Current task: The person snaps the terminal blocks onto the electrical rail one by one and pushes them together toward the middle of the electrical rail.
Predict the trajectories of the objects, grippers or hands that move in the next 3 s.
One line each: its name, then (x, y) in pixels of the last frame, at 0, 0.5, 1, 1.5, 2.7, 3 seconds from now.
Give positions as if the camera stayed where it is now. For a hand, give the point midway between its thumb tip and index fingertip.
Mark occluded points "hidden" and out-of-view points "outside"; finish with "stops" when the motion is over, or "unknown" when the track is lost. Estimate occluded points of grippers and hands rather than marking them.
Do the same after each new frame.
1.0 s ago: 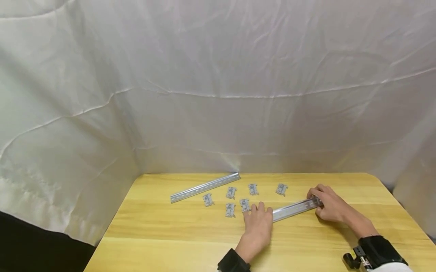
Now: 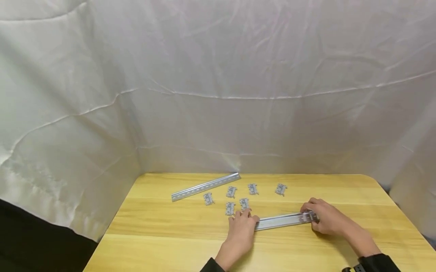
silver metal DIN rail: (282, 221) (271, 226) (260, 229) (248, 227) (245, 225) (244, 225)
left hand: (255, 227) (243, 228) (231, 229) (220, 226) (216, 225) (216, 224)
right hand: (308, 218) (298, 226) (286, 228) (275, 228) (262, 218) (244, 205)

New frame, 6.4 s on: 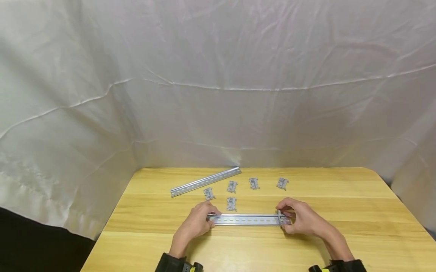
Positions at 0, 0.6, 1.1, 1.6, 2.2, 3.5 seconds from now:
gray terminal block: (279, 218) (268, 217) (258, 217) (251, 218) (243, 217) (241, 218)
right hand: (282, 219) (270, 218) (260, 218) (252, 218) (244, 218) (253, 193)

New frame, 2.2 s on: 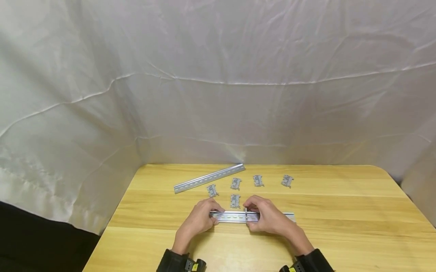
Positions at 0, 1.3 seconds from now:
right hand: (247, 216) (257, 191)

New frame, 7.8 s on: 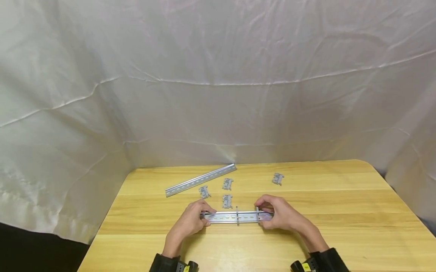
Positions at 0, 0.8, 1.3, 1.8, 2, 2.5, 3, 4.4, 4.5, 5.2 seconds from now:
gray terminal block: (258, 215) (246, 215) (242, 215) stops
gray terminal block: (278, 178) (278, 178) (278, 178) (278, 178) (278, 178) (278, 178) (277, 179) (292, 206) (292, 208) (289, 214)
right hand: (259, 215) (247, 215) (243, 215) (243, 215) (245, 212) (275, 176) (276, 179) (292, 206) (292, 208) (290, 214)

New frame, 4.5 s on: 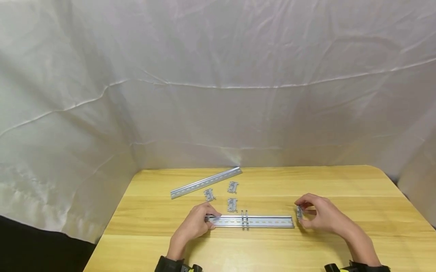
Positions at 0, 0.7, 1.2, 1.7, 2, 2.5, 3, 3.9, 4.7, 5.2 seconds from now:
gray terminal block: (299, 214) (295, 219) (293, 219) (286, 220) (282, 219) (272, 219) (259, 219) (250, 219) (246, 220) (246, 220)
right hand: (299, 213) (296, 220) (294, 221) (287, 221) (283, 220) (273, 220) (260, 220) (250, 219) (247, 219) (246, 219)

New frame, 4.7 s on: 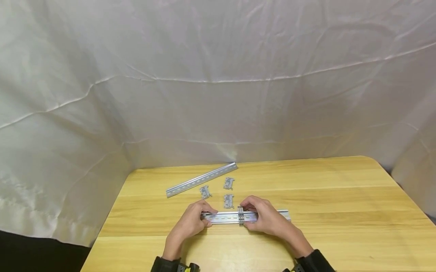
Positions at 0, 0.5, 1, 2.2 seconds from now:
gray terminal block: (239, 216) (239, 216) (239, 216) (240, 207)
gray terminal block: (241, 216) (241, 216) (241, 216) (242, 207)
gray terminal block: (243, 216) (243, 216) (243, 216) (243, 207)
left hand: (215, 218) (215, 218) (215, 218) (216, 208)
right hand: (243, 215) (243, 215) (266, 216) (268, 209)

